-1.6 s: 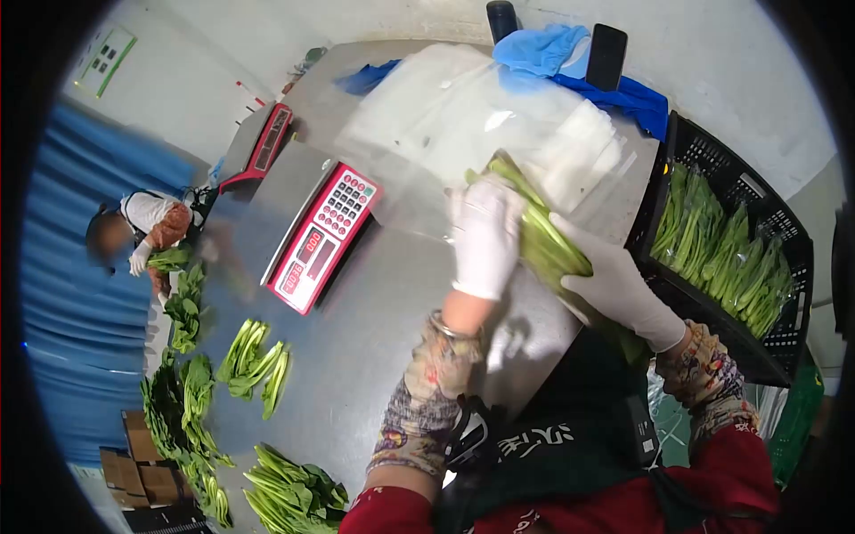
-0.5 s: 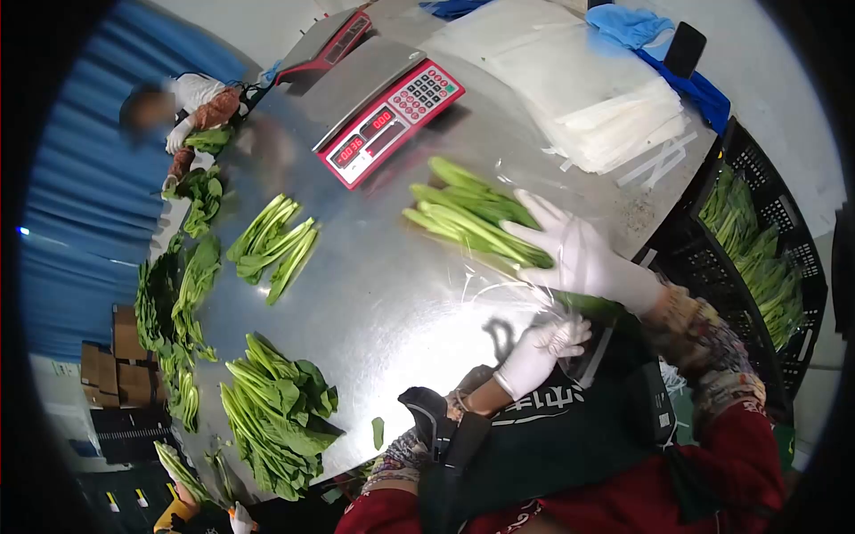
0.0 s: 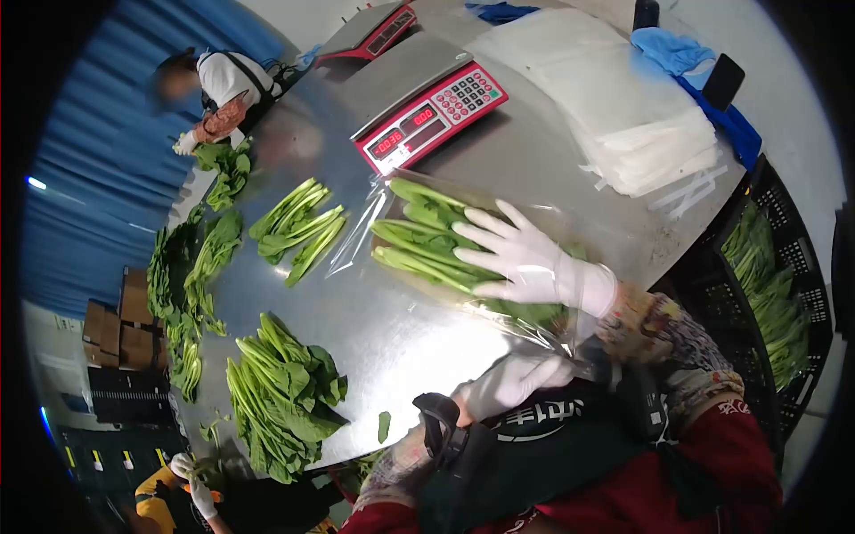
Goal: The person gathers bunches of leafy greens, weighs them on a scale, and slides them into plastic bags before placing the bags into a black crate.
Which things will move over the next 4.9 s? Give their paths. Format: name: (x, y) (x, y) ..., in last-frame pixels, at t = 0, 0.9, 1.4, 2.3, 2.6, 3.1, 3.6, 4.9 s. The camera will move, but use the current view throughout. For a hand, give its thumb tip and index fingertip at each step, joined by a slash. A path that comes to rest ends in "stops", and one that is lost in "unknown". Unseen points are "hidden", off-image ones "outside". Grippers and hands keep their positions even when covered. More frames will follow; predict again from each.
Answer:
bunch of leafy greens: (454, 247) (384, 183) (431, 136) (502, 227) (498, 230) (498, 230) (498, 230) (498, 266)
clear plastic bag: (468, 260) (380, 181) (422, 112) (519, 243) (535, 270) (535, 286) (533, 278) (504, 265)
curved brown plastic sheet: (461, 274) (425, 235) (414, 142) (407, 73) stops
white adhesive backing strip: (577, 327) (466, 118) (528, 191) (623, 344) (623, 344) (628, 340) (627, 320) hidden
left hand: (552, 370)/(563, 365) (438, 309)/(334, 241) (372, 77)/(362, 67) (484, 209)/(465, 170) (460, 261)/(460, 266) (545, 367)/(559, 388) (514, 382)/(522, 401) (475, 333)/(452, 296)
right hand: (493, 294)/(474, 259) (479, 170)/(423, 149) unknown

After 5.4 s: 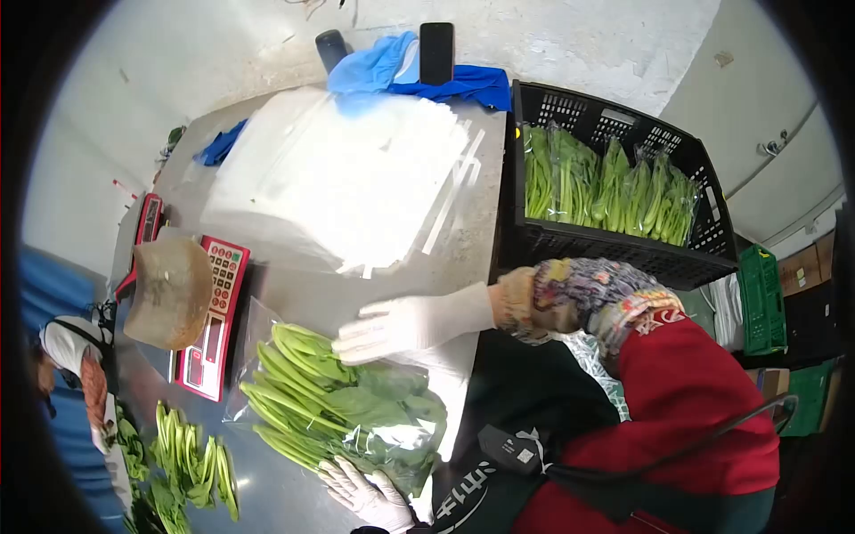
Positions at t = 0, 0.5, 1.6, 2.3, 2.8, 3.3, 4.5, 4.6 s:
bunch of leafy greens: (347, 405) (464, 217) hidden hidden hidden hidden hidden hidden
clear plastic bag: (345, 405) (459, 238) hidden hidden hidden hidden hidden hidden
curved brown plastic sheet: (170, 292) (170, 292) (170, 292) (170, 292) (170, 292) (170, 292) (170, 292) (204, 279)
bunch of leafy greens: hidden hidden outside outside (294, 516) (306, 493) (171, 310) (168, 306)
left hand: (375, 469)/(334, 458) (312, 532)/(320, 488) outside outside (282, 528)/(285, 516) (269, 503)/(266, 486) (129, 336)/(147, 343) (130, 336)/(149, 343)
right hand: (391, 355)/(350, 362) (431, 266)/(406, 268) (376, 239)/(367, 236) outside (279, 532)/(260, 510) (289, 511)/(266, 472) (125, 243)/(151, 222) (125, 270)/(145, 238)

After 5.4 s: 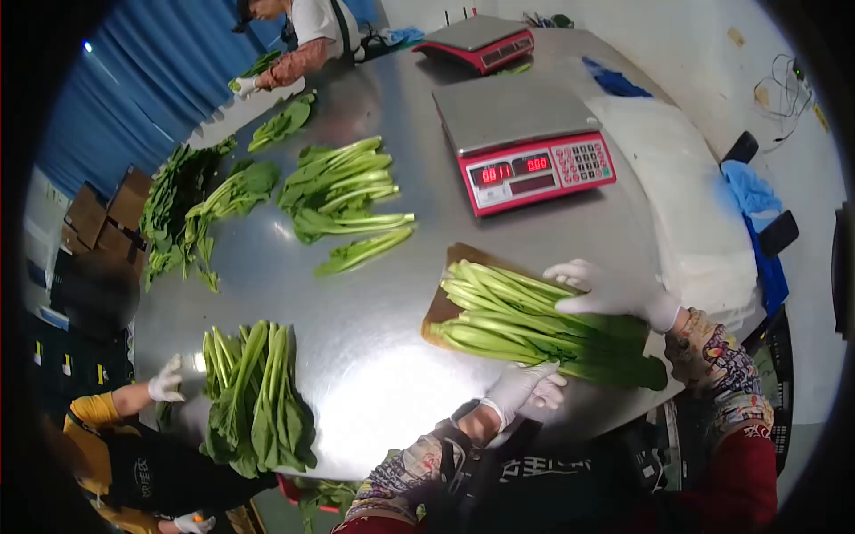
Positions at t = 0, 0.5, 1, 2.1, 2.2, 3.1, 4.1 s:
curved brown plastic sheet: (514, 320) (594, 333) (727, 360) (702, 240) (712, 239) (557, 162) (587, 149)
bunch of leafy greens: (541, 324) (602, 342) (736, 342) (715, 234) (727, 243) (550, 140) (547, 108)
clear plastic bag: hidden hidden (700, 203) (736, 209) (739, 223) (565, 138) (562, 132)
left hand: (555, 357)/(560, 384) (588, 356)/(588, 376) (702, 243)/(699, 227) (737, 324)/(751, 319) (745, 304)/(759, 250) (530, 169)/(559, 163) (533, 156)/(542, 95)
right hand: (563, 329)/(551, 278) (633, 400)/(631, 342) (732, 402)/(753, 362) (725, 269)/(745, 271) (709, 297)/(731, 268) (560, 173)/(570, 134) (631, 194)/(625, 172)

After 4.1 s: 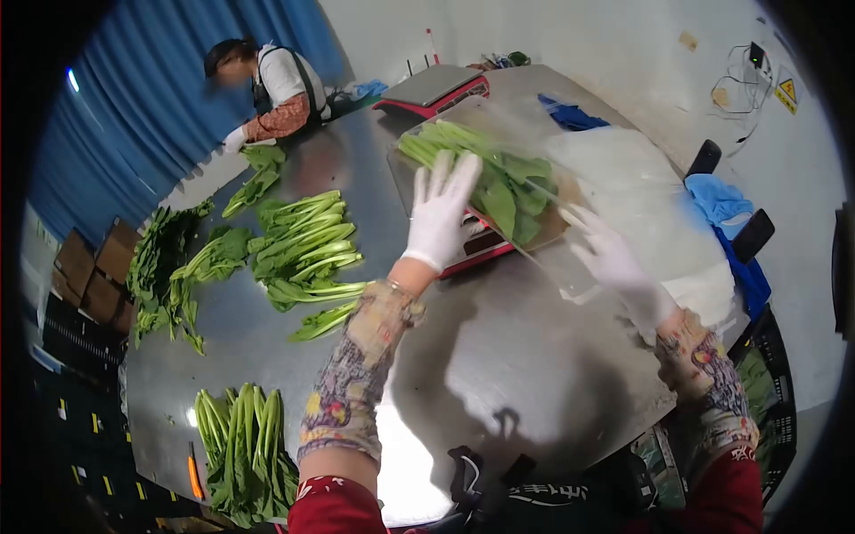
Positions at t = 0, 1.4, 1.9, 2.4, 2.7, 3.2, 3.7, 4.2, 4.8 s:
curved brown plastic sheet: (528, 207) (460, 31) (474, 167) stops
bunch of leafy greens: (481, 174) (478, 286) (419, 361) (432, 362) (432, 362) (419, 343) (416, 346) (421, 361) (440, 370)
clear plastic bag: (501, 194) (485, 280) (460, 386) (472, 393) (461, 396) (407, 375) (418, 371) (446, 395) (476, 425)
single leafy stalk: hidden hidden hidden hidden hidden hidden hidden (581, 433) (724, 444)
left hand: (476, 221)/(475, 160) (418, 339)/(434, 310) (462, 404)/(446, 358) (541, 438)/(530, 422) (535, 448)/(532, 442) (518, 463)/(521, 449) (522, 467)/(525, 442) (417, 386)/(407, 360) (532, 464)/(508, 388)
right hand: (578, 244)/(570, 222) (643, 85)/(630, 79) (545, 253)/(534, 230) (604, 442)/(600, 443) (564, 434)/(548, 423) (375, 347)/(373, 320) (398, 357)/(394, 346) (608, 429)/(602, 426) (737, 417)/(720, 415)

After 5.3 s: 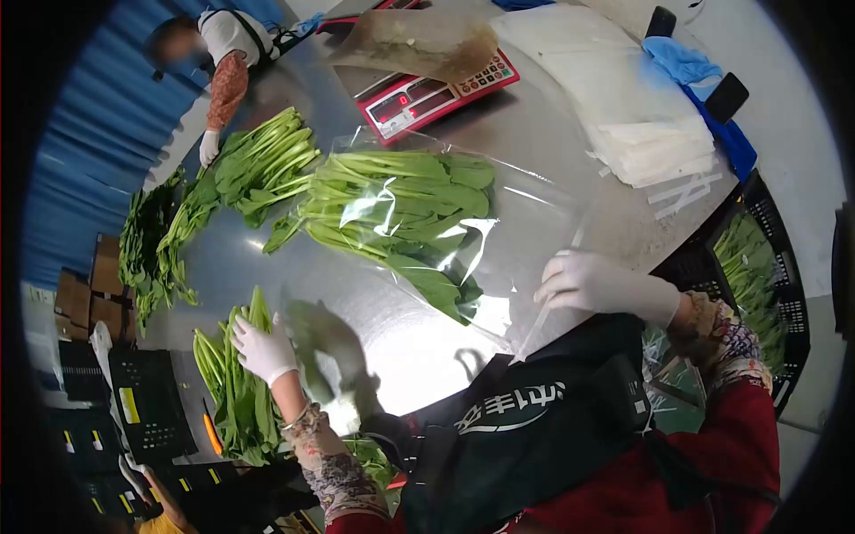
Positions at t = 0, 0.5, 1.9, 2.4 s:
bunch of leafy greens: (398, 216) (397, 214) (396, 386) (317, 385)
clear plastic bag: (441, 240) (432, 236) (342, 396) (269, 359)
left hand: (276, 313)/(242, 309) (455, 248)/(430, 209) (120, 220)/(145, 193) (54, 187)/(72, 145)
right hand: (552, 306)/(544, 298) (607, 331)/(603, 327) (688, 12)/(493, 18) (515, 438)/(504, 383)

